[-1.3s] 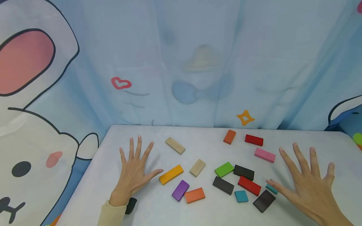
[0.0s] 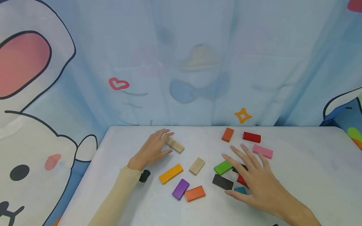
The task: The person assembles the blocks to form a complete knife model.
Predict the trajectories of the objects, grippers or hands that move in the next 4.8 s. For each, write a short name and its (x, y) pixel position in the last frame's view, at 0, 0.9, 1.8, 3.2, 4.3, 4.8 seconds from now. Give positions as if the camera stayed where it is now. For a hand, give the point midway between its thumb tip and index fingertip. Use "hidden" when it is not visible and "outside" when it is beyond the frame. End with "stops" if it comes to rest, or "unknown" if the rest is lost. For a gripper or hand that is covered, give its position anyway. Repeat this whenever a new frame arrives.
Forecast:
long yellow block: (171, 174) (171, 174) (170, 174) (183, 165) (196, 149) (193, 150)
left hand: (183, 142) (188, 148) (187, 148) (188, 149) (186, 149) (184, 149)
right hand: (232, 170) (200, 173) (180, 174) (192, 166) (203, 149) (200, 149)

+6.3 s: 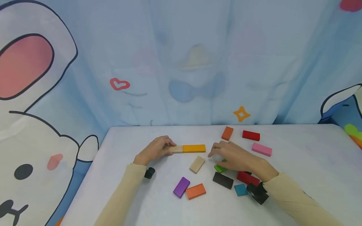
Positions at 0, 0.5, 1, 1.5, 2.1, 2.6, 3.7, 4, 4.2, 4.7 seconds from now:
green block: (221, 167) (222, 165) (223, 165) (223, 161) (216, 149) (213, 147) stops
right hand: (222, 160) (229, 168) (229, 168) (229, 163) (222, 149) (218, 147) (222, 147) (237, 158) (244, 164) (246, 166)

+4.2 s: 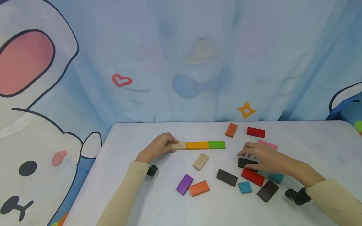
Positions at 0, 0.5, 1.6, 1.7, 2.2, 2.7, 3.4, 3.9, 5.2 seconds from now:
black block: (248, 164) (248, 164) (248, 163) (248, 164) (242, 150) (235, 144) stops
right hand: (249, 162) (251, 164) (251, 164) (251, 164) (246, 151) (239, 144) (237, 144) (237, 145) (231, 169)

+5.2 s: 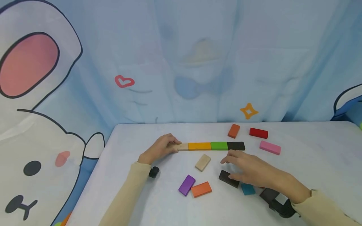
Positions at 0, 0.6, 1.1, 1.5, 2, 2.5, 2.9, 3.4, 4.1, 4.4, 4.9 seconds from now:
charcoal black block: (229, 179) (229, 179) (230, 180) (237, 169) (256, 152) (259, 152) (256, 149) (254, 147) stops
right hand: (234, 170) (233, 179) (232, 180) (240, 169) (258, 152) (260, 152) (260, 149) (258, 148) (258, 146) (257, 147) (244, 149)

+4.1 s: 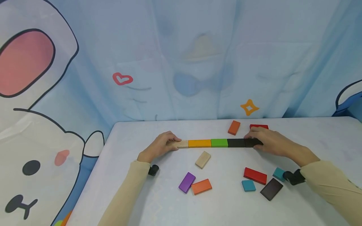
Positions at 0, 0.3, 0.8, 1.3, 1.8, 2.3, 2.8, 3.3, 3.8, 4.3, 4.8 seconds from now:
short natural wood block: (203, 159) (203, 159) (203, 159) (203, 159) (202, 163) (212, 165) (218, 154) (218, 152) stops
right hand: (258, 143) (257, 144) (244, 146) (217, 158) (210, 163) (218, 165) (225, 154) (225, 151) stops

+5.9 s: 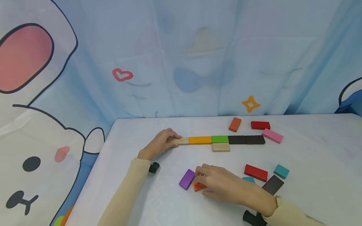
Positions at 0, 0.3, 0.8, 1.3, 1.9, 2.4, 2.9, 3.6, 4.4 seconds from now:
orange block: (201, 185) (201, 185) (204, 191) (213, 174) (208, 150) (203, 147) stops
right hand: (208, 188) (209, 186) (210, 191) (217, 175) (212, 151) (209, 148) (210, 147) (211, 148) (224, 146)

